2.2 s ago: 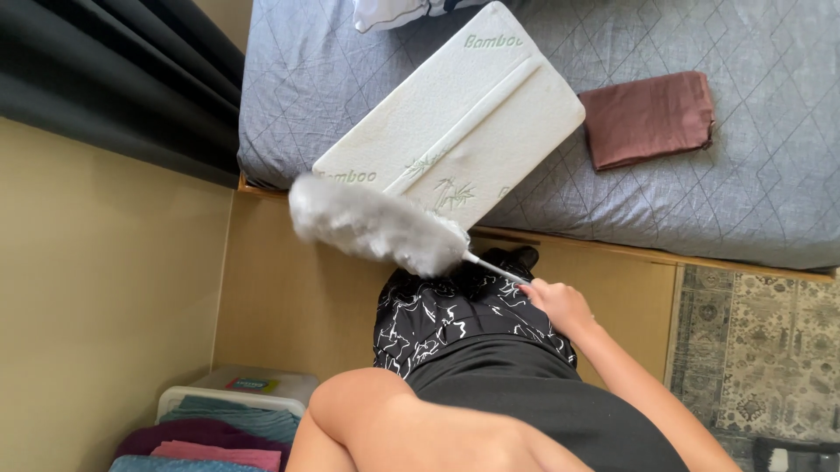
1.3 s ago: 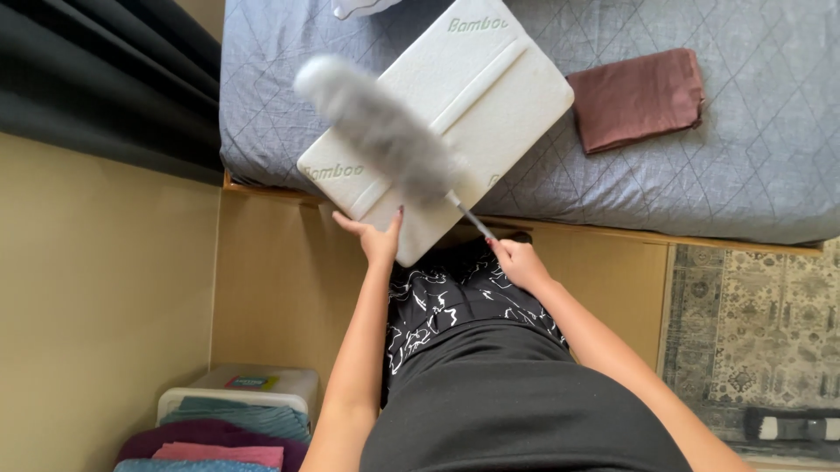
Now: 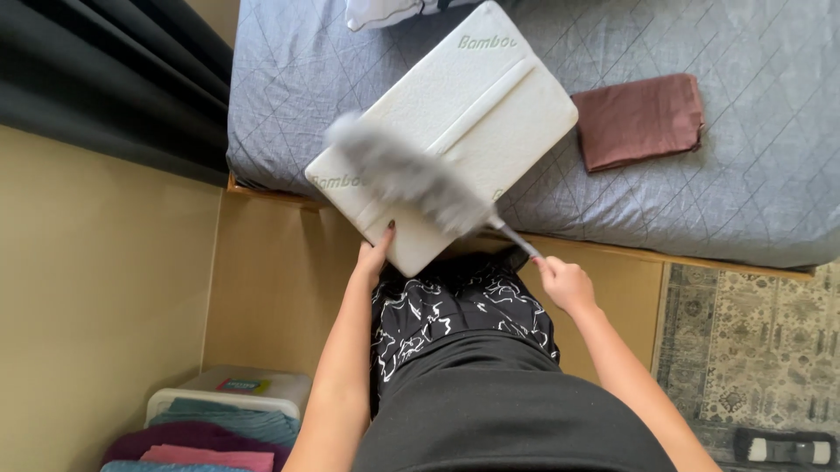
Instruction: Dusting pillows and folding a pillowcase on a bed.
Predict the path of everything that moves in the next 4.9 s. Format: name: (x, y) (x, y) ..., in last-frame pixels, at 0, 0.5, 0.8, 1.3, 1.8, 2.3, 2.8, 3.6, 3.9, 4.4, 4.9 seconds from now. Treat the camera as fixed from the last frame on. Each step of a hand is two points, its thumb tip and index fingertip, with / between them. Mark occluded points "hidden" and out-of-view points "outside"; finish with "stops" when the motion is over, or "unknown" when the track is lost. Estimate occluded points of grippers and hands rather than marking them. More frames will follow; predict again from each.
gray fluffy duster: (430, 187) (372, 208) (508, 107) (382, 230) (540, 124) (365, 201) (421, 176) (527, 96) (458, 131) (448, 135) (509, 121)
white bamboo foam pillow: (441, 136) (447, 130) (442, 138) (448, 130) (437, 149) (446, 150) (454, 148) (451, 149) (449, 144) stops
left hand: (391, 228)/(387, 228) (396, 233)/(386, 235) (395, 224)/(382, 230) (394, 241)/(388, 238) (391, 232)/(379, 228) (393, 246)/(384, 252) (393, 238)/(390, 234) (378, 232)/(370, 233) (378, 232)/(376, 233) (383, 229)/(383, 232) (371, 230)/(388, 224)
right hand: (537, 260)/(544, 274) (492, 259)/(505, 270) (549, 221)/(551, 245) (502, 286)/(510, 299) (538, 251)/(535, 261) (494, 279)/(493, 282) (507, 292)/(503, 285) (572, 208)/(571, 208) (560, 220)/(559, 215) (549, 233)/(549, 228) (541, 247)/(536, 247)

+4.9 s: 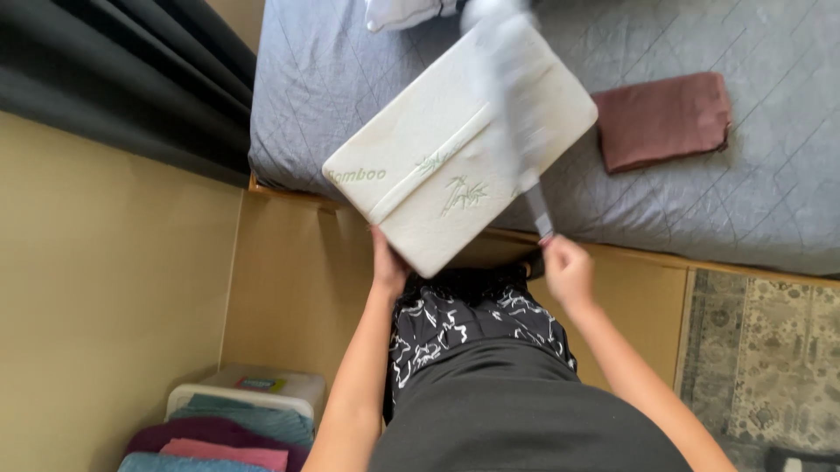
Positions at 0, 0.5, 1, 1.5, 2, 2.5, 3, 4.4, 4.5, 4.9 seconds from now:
gray fluffy duster: (516, 118) (623, 121) (710, 74) (501, 109) (580, 129) (369, 197) (414, 135) (653, 85) (662, 76) (688, 47)
white bamboo foam pillow: (459, 140) (443, 148) (518, 86) (444, 116) (442, 112) (444, 114) (447, 115) (453, 119) (452, 122) (449, 133)
left hand: (377, 229)/(395, 223) (362, 219)/(381, 211) (393, 148)/(407, 112) (363, 181)/(336, 186) (362, 186)/(368, 194) (366, 202)/(364, 196) (365, 199)/(365, 198) (361, 198)/(363, 203) (370, 197)/(371, 215) (441, 172)/(431, 205)
right hand: (549, 246)/(544, 246) (604, 245)/(595, 240) (644, 228)/(629, 221) (536, 249)/(528, 246) (569, 260)/(560, 259) (473, 267)/(471, 268) (495, 243)/(493, 246) (639, 192)/(621, 202) (644, 187)/(625, 194) (637, 148)/(619, 150)

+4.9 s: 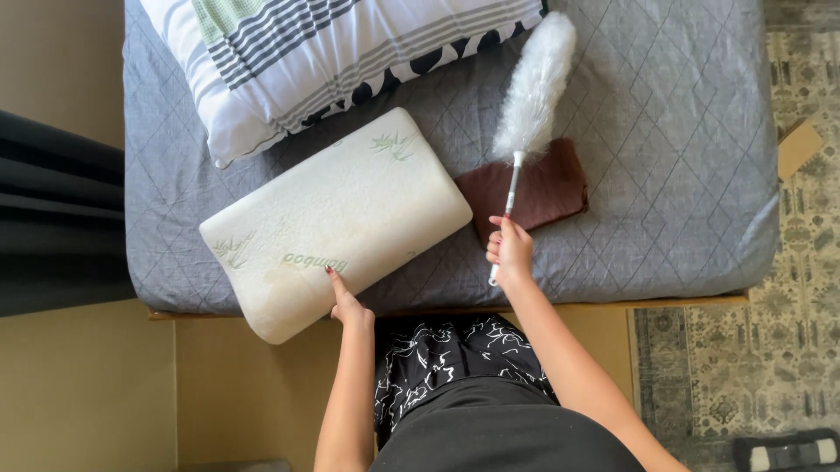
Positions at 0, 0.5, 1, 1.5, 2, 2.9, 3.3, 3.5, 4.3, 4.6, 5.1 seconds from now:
gray fluffy duster: (528, 118) (503, 102) (493, 96) (491, 100) (519, 90) stops
white bamboo foam pillow: (336, 223) (336, 215) (298, 245) (216, 234) (418, 189) (615, 212) (671, 168) (656, 162) (623, 178) (626, 178) (667, 176)
left hand: (329, 269)/(338, 291) (338, 253)/(348, 260) (285, 280)/(284, 271) (251, 349)/(206, 330) (342, 213)/(341, 196) (588, 202)/(561, 174) (633, 174)/(597, 146) (642, 213)/(626, 157) (617, 251)/(589, 204) (622, 247)/(594, 201) (579, 235)/(586, 178)
right hand: (504, 218)/(490, 221) (446, 184)/(443, 183) (443, 158)/(427, 169) (432, 177)/(432, 181) (512, 229)/(498, 203) (644, 260)/(659, 259) (713, 211)/(748, 199) (658, 206)/(696, 185) (617, 232)/(639, 218) (621, 228)/(643, 215) (578, 227)/(601, 203)

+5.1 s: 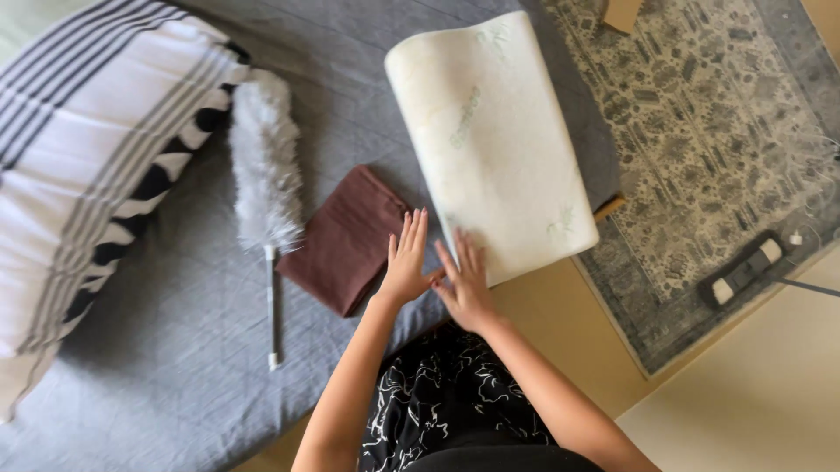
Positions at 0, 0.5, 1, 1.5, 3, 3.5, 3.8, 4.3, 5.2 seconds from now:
gray fluffy duster: (269, 199) (269, 199) (269, 199) (269, 199) (302, 299) (343, 292) (278, 339) (282, 296) (333, 177)
striped white and green pillow: (72, 151) (72, 151) (59, 125) (66, 104) (175, 227) (163, 255) (170, 274) (195, 273) (198, 291)
left hand: (447, 272)/(422, 212) (250, 278)/(208, 257) outside/(33, 301) outside/(29, 318) (136, 449)/(127, 449) (150, 437)/(151, 437) outside/(154, 437) outside outside
right hand: (436, 276)/(447, 235) (311, 244)/(311, 206) (184, 173)/(198, 163) (102, 226)/(147, 219) (359, 405)/(350, 392) (395, 434)/(405, 447) outside (368, 387)/(391, 401) (381, 269)/(399, 298)

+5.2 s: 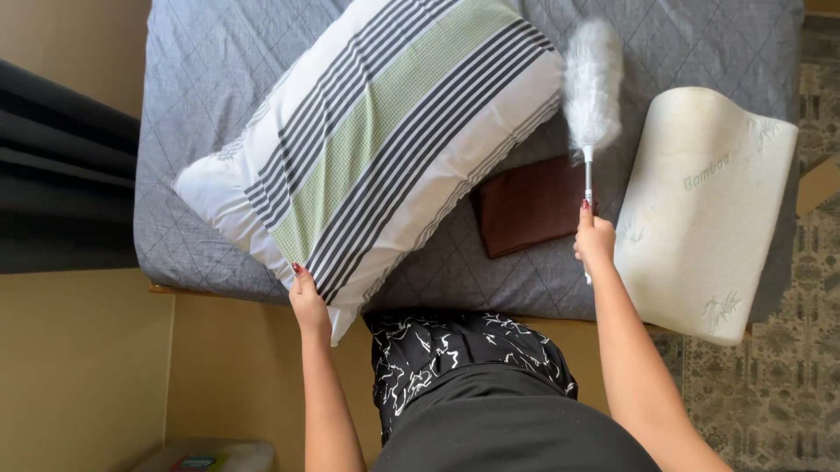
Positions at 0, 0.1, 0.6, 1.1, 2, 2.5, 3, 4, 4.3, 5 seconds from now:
gray fluffy duster: (592, 118) (577, 93) (467, 162) (339, 251) (537, 143) (379, 220) (475, 131) outside (524, 8) (526, 19)
striped white and green pillow: (374, 151) (374, 148) (372, 137) (380, 128) (379, 144) (393, 133) (379, 146) (392, 158) (397, 149) (391, 149)
left hand: (297, 269)/(320, 265) (299, 265)/(317, 275) (278, 226)/(292, 213) (295, 231)/(311, 217) (302, 233)/(319, 220) (304, 232)/(323, 219) (302, 240)/(319, 224) (288, 211)/(291, 210) (276, 181)/(298, 176) (293, 218)/(312, 205)
right hand: (581, 205)/(578, 236) (568, 209)/(568, 237) (537, 255)/(540, 268) (465, 289)/(479, 298) (565, 255)/(570, 284) (498, 296)/(510, 309) (505, 264)/(515, 285) (619, 142)/(578, 153) (540, 125)/(538, 132) (519, 143)/(510, 158)

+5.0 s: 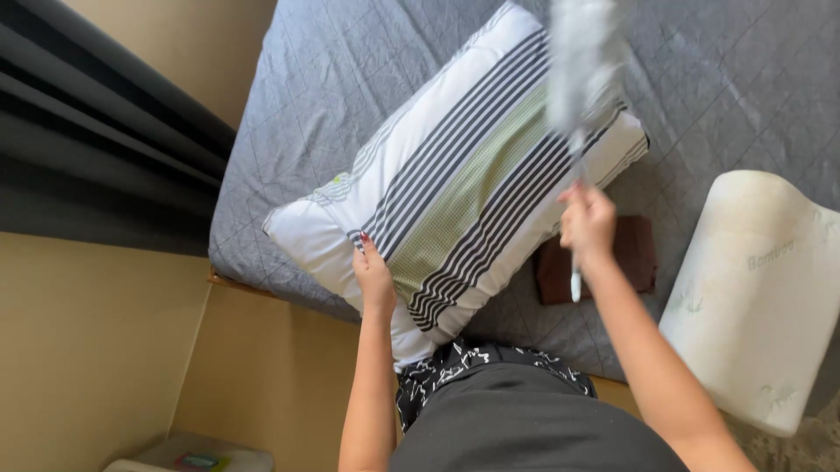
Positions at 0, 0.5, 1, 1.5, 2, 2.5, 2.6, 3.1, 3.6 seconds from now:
gray fluffy duster: (581, 98) (590, 108) (452, 197) (396, 229) (551, 109) (569, 133) (608, 142) (551, 219) (405, 303)
striped white and green pillow: (457, 190) (449, 192) (448, 194) (464, 185) (457, 193) (442, 200) stops
left hand: (363, 240)/(379, 231) (360, 251)/(376, 245) (359, 267)/(368, 257) (389, 278)/(400, 284) (387, 292)/(400, 278) (360, 290)/(376, 278) (350, 283)/(366, 271) (335, 267)/(354, 252) (355, 281)/(361, 280)
right hand: (569, 197)/(560, 210) (585, 187)/(568, 199) (543, 270)/(533, 271) (510, 265)/(507, 261) (573, 219)/(563, 224) (596, 227)/(590, 240) (601, 225)/(594, 243) (604, 311)/(600, 316) (514, 350)/(513, 352)

